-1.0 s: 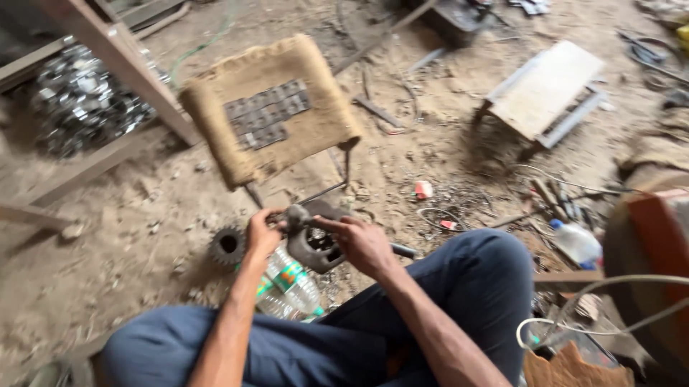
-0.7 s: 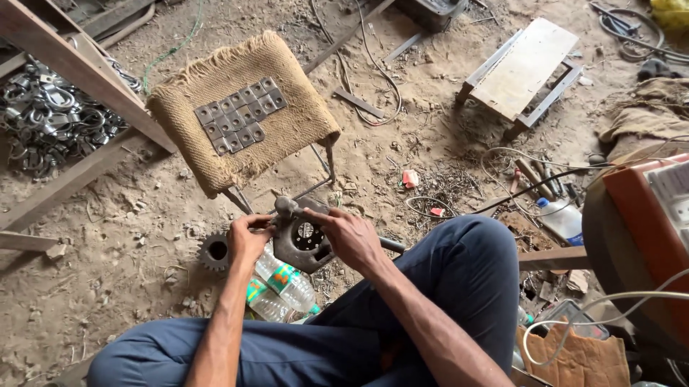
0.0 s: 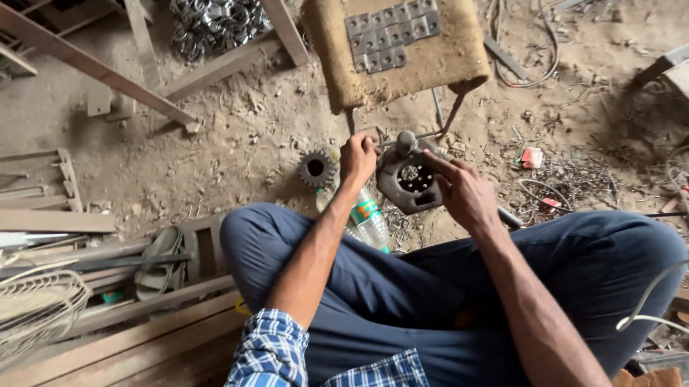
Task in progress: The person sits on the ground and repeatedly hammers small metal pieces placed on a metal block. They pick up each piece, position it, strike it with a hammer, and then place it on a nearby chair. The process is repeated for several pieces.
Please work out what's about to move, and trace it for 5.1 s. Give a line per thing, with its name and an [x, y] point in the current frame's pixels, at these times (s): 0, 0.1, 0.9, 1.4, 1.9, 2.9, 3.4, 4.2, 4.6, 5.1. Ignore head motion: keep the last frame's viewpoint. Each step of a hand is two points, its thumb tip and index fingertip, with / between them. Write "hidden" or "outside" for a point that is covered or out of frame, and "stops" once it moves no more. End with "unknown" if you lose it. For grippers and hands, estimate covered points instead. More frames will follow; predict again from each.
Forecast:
metal-handled hammer: [424, 158] [422, 159] [412, 158] [416, 156] [420, 154] [420, 153] [426, 159] [413, 171] [419, 168] [421, 168]
small metal piece: [374, 144] [371, 139] [373, 141] [391, 164] [395, 164] [390, 162] [372, 156] [361, 144] [379, 153] [375, 160]
left hand: [369, 137]/[374, 139] [364, 137]/[373, 137] [374, 151]/[381, 143] [400, 164]/[374, 159] [402, 163]/[367, 154] [400, 162]/[384, 162] [383, 159]/[379, 152] [363, 143]/[366, 134] [388, 161]/[386, 148] [388, 167]/[388, 146]
right hand: [438, 179]/[426, 155] [437, 177]/[425, 155] [427, 178]/[414, 152] [431, 179]/[423, 151] [437, 177]/[427, 150] [439, 174]/[425, 153] [433, 174]/[428, 149] [423, 187]/[422, 161] [423, 181]/[436, 152] [422, 179]/[435, 157]

